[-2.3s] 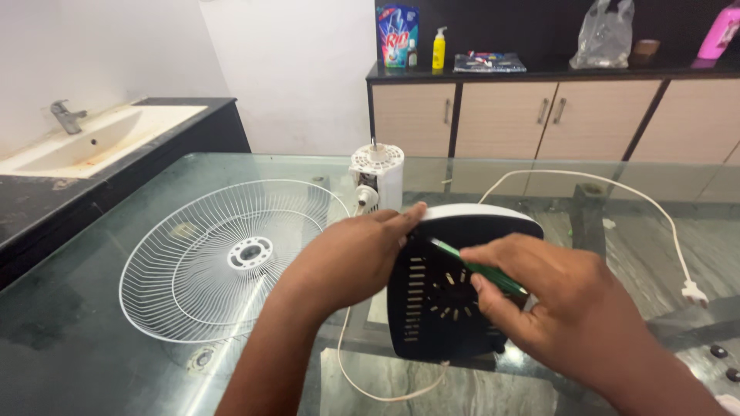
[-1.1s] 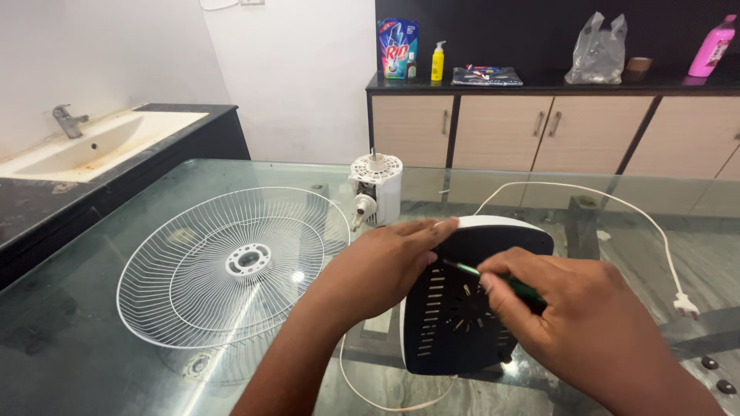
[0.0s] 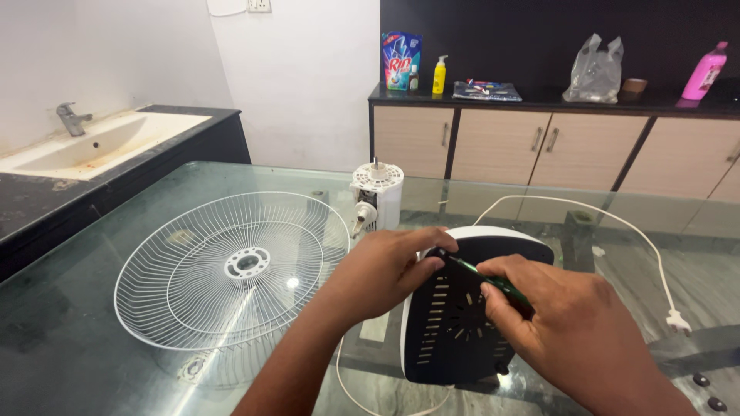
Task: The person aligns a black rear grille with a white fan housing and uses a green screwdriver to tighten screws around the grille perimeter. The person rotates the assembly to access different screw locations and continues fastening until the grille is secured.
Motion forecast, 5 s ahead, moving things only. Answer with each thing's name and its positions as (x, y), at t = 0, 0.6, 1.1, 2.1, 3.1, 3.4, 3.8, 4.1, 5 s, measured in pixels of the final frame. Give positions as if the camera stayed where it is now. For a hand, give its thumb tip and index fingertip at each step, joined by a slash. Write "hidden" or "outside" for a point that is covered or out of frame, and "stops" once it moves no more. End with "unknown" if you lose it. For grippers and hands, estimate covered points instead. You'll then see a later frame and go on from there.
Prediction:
green screwdriver: (495, 282) (489, 281) (471, 271) (584, 294) (547, 365) (573, 344) (696, 355) (698, 355) (701, 360)
white fan body with black base: (468, 310) (466, 308) (466, 308) (474, 320) (441, 296) (438, 299) (447, 306) (449, 308) (440, 316)
left hand: (441, 264)/(452, 244) (438, 264)/(446, 246) (441, 262)/(450, 245) (421, 287)/(423, 228) (385, 302)/(391, 306) (382, 303)/(383, 301) (376, 302)/(383, 294) (369, 299)/(382, 291) (362, 307)/(370, 291)
right hand: (486, 296)/(484, 268) (486, 296)/(481, 269) (477, 294)/(478, 264) (568, 286)/(551, 257) (531, 356)/(528, 348) (553, 360)/(547, 336) (676, 358)/(679, 342) (675, 378)/(683, 354) (679, 374)/(686, 355)

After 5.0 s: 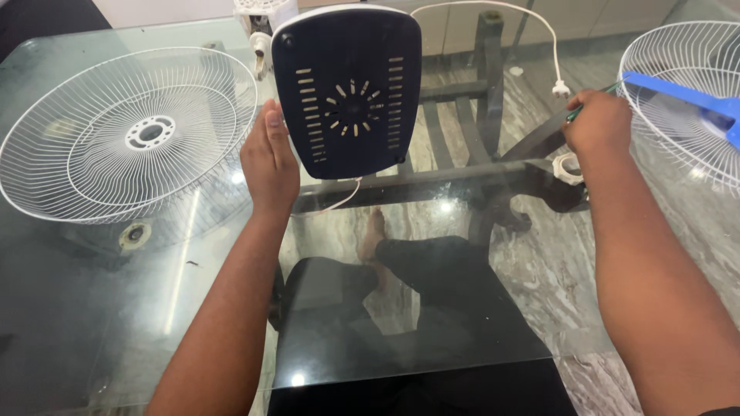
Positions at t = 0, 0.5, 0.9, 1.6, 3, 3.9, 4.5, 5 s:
green screwdriver: (580, 109) (576, 83) (536, 96) (516, 102) outside outside outside outside
white fan body with black base: (350, 102) (350, 83) (352, 83) (352, 83) (354, 71) stops
small black rubber foot with screw: hidden (536, 88) (501, 103) (481, 103) outside outside outside outside
left hand: (271, 112)/(280, 104) (265, 100)/(272, 87) (268, 93)/(272, 83) (248, 90)/(242, 77) (387, 5)/outside (392, 5)/outside (394, 6)/outside (404, 10)/outside
right hand: (563, 127)/(570, 109) (544, 83)/(548, 77) (507, 98)/(509, 88) (489, 105)/(489, 94) outside (421, 18)/(421, 7) stops

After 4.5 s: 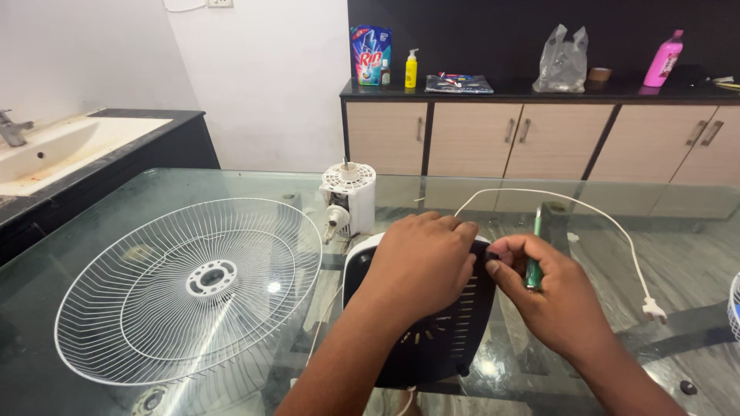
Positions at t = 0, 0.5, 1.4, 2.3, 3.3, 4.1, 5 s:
green screwdriver: (534, 257) (531, 250) (561, 292) (552, 286) (548, 289) (542, 291) (550, 290)
left hand: (467, 260)/(462, 240) (478, 269)/(479, 234) (482, 265)/(492, 256) (481, 269)/(490, 257) (481, 267)/(487, 254) (479, 266)/(487, 253) (478, 260)/(486, 249)
right hand: (491, 265)/(494, 253) (490, 263)/(490, 247) (569, 321)/(566, 288) (553, 291)/(563, 299) (549, 297)/(563, 303) (537, 302)/(561, 291) (538, 292)/(559, 289)

